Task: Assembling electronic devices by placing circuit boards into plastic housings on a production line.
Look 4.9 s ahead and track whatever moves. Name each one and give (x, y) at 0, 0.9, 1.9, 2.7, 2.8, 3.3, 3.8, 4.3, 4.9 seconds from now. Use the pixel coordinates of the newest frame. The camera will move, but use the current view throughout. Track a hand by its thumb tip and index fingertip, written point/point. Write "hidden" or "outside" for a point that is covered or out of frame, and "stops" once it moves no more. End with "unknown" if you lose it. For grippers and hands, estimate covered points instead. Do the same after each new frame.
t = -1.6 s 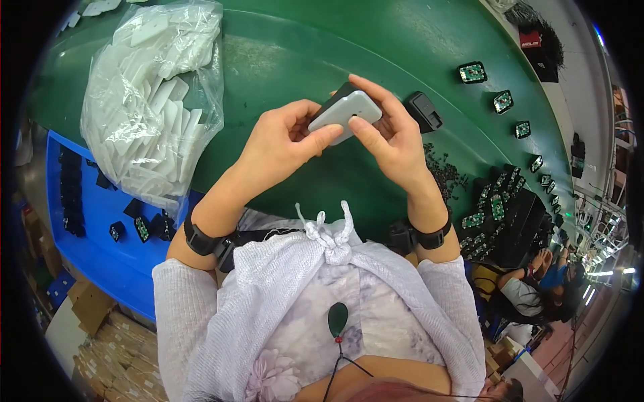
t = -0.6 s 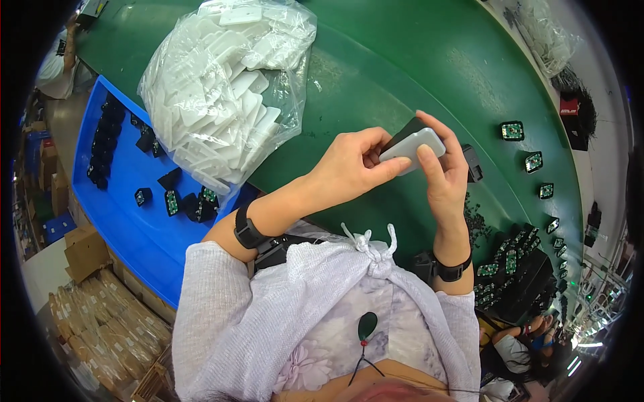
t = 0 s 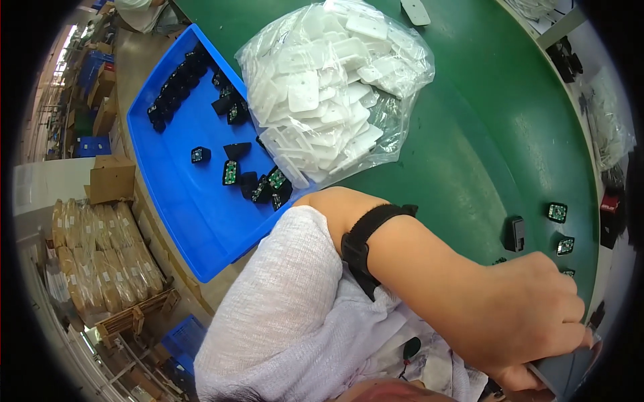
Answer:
black device with white cover: (565, 370) (516, 142) (490, 97) stops
white plastic cover: hidden hidden (430, 160) (480, 214) (475, 215) (485, 211) (483, 209) (480, 216) (470, 169)
black housing with circuit board: (556, 212) (556, 212) (556, 212) (556, 212) (556, 212) (556, 212) (556, 212) (556, 212) (548, 176)
small black button: hidden hidden hidden hidden (482, 219) (481, 214) (477, 212) (476, 211) (474, 166)
left hand: (524, 393)/(569, 338) (344, 113)/(355, 93) (425, 154)/(441, 140) (475, 219)/(487, 219) (472, 215)/(480, 215) (473, 211)/(479, 205) (474, 214)/(475, 212) (475, 207)/(481, 203) (470, 166)/(484, 143)
right hand: (558, 311)/(576, 234) (520, 136)/(524, 117) (504, 274)/(512, 274) (489, 228)/(495, 222) (484, 228)/(489, 224) (484, 225)/(490, 224) (476, 218)/(482, 220) (475, 223)/(480, 222) (536, 180)/(550, 169)

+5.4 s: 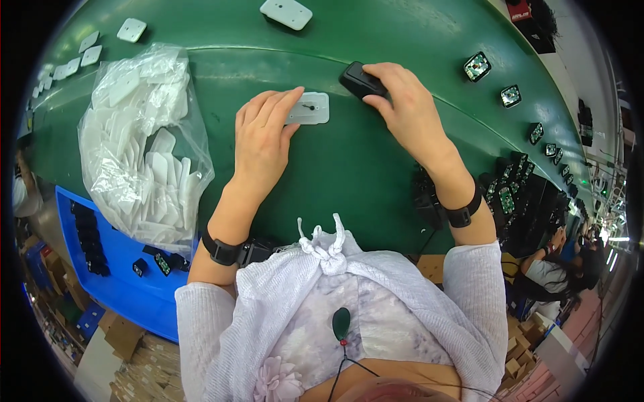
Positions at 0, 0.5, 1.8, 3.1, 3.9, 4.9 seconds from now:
white plastic cover: (307, 108) hidden (348, 51) (352, 21) stops
black housing with circuit board: (362, 80) (301, 111) (349, 24) (326, 24) stops
white plastic cover: hidden hidden hidden (250, 131) (311, 143) (376, 157)
left hand: (288, 124)/(299, 88) (268, 129)/(287, 100) (189, 131)/(186, 124) (234, 130)/(234, 114) (303, 151)/(314, 135) (369, 156)/(377, 149)
right hand: (367, 98)/(368, 69) (321, 120)/(302, 101) (362, 42)/(360, 13) (449, 149)/(451, 140) (431, 162)/(437, 159) (386, 151)/(388, 148)

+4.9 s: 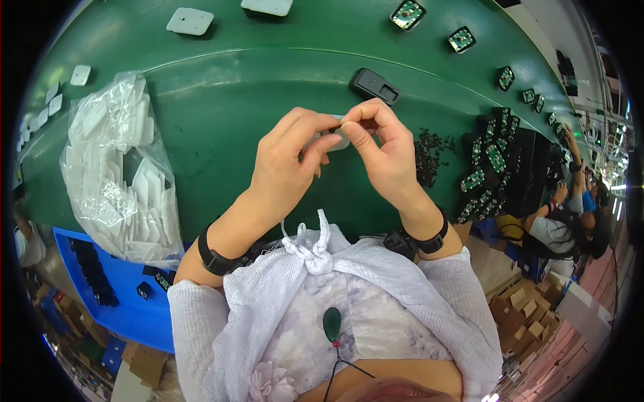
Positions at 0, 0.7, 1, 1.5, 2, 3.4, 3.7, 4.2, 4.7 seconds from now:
black housing with circuit board: (374, 87) (374, 87) (374, 87) (374, 87) (367, 88) (290, 116) (301, 110) (283, 104) (268, 108)
white plastic cover: (335, 134) (312, 118) (311, 122) (310, 146) (273, 120) hidden hidden (297, 115) (282, 124)
small black button: (339, 126) (306, 124) (307, 131) (286, 122) (270, 115) hidden hidden hidden hidden
left hand: (328, 135)/(334, 126) (299, 132)/(303, 121) (303, 136)/(302, 132) (295, 153)/(296, 151) (259, 96)/(265, 94) (260, 142)/(275, 110) (276, 122)/(273, 93) (297, 131)/(290, 132) (277, 135)/(268, 119)
right hand: (343, 126)/(346, 122) (320, 127)/(325, 123) (314, 134)/(322, 132) (312, 158)/(322, 143) (356, 115)/(371, 81) (310, 126)/(294, 108) (304, 111)/(296, 90) (298, 110)/(297, 81) (290, 113)/(288, 93)

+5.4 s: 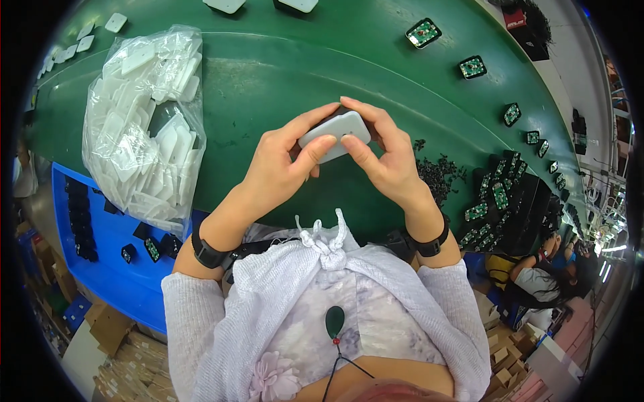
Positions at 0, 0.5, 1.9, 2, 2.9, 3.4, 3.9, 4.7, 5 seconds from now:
black housing with circuit board: (330, 116) (336, 119) (385, 123) (385, 123) (385, 123) (385, 123) (385, 123) (371, 129) (328, 142)
white plastic cover: (335, 137) (339, 140) (325, 141) (324, 141) (329, 137) (324, 142) (323, 142) (328, 141) (330, 138)
small black button: hidden hidden (331, 141) (330, 140) (333, 158) (332, 142) (331, 140) (334, 143) (337, 138)
left hand: (333, 141)/(334, 106) (337, 144)/(340, 109) (312, 157)/(324, 116) (311, 156)/(323, 124) (329, 151)/(325, 161) (309, 147)/(311, 126) (307, 149)/(312, 127) (305, 148)/(310, 127) (294, 141)/(304, 125)
right hand: (347, 137)/(345, 106) (350, 141)/(348, 107) (344, 149)/(342, 141) (342, 148)/(339, 142) (341, 160)/(343, 153) (342, 147)/(343, 142) (345, 149)/(342, 141) (379, 150)/(378, 122) (343, 160)/(331, 135)

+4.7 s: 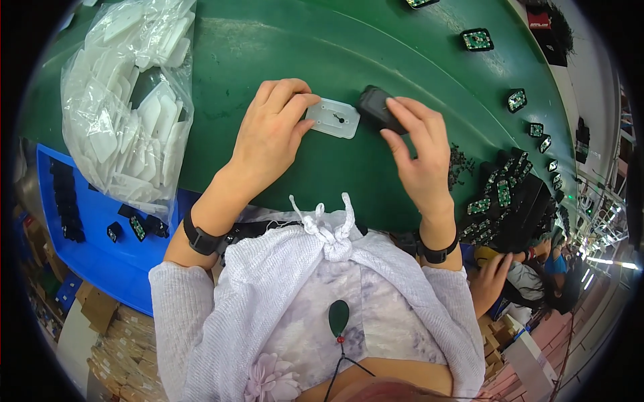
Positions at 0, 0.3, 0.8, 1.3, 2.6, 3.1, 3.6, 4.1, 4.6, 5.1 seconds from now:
black housing with circuit board: (382, 109) (333, 118) (333, 118) (340, 81) (407, 122) (389, 112) (361, 113) (370, 117) (361, 121) (363, 120)
white plastic cover: (333, 118) (336, 114) (342, 107) (349, 99) (407, 157) (356, 133) (327, 121) stops
small black button: (340, 120) (344, 115) (351, 106) (358, 97) hidden hidden hidden hidden hidden hidden
left hand: (306, 123)/(315, 100) (294, 115)/(308, 97) (289, 128)/(316, 101) (339, 111)/(324, 100) (392, 181)/(395, 106) (360, 116)/(408, 98) (336, 137)/(336, 73) (365, 133)/(362, 98) (362, 136)/(356, 102) (359, 135)/(358, 101)
right hand: (389, 132)/(393, 102) (349, 139)/(338, 111) (348, 139)/(331, 113) (375, 104)/(368, 66) (409, 150)/(445, 104) (404, 143)/(436, 87) (367, 132)/(377, 103) (404, 119)/(372, 104) (398, 122)/(364, 110) unknown

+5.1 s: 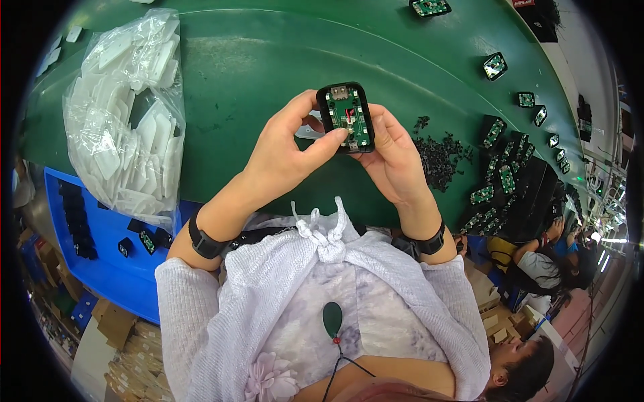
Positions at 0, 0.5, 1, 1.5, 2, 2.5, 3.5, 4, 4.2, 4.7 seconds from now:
black housing with circuit board: (345, 118) (346, 118) (348, 114) (375, 116) stops
white plastic cover: (310, 128) (310, 128) (310, 128) (322, 123) (316, 155) (316, 162) stops
white plastic cover: hidden hidden hidden hidden hidden hidden hidden (355, 100) (354, 84) (351, 52)
small black button: hidden hidden hidden (328, 122) (324, 142) (320, 161) stops
small black button: hidden hidden hidden hidden hidden hidden hidden (384, 85) (361, 80) (344, 60)
left hand: (342, 133)/(340, 99) (344, 134)/(341, 103) (347, 132)/(342, 99) (308, 140)/(316, 103) (304, 176)/(307, 149) (137, 116)/(135, 101) (285, 132)/(305, 98) (349, 99)/(358, 78) (351, 85)/(358, 75) (341, 67)/(343, 56)

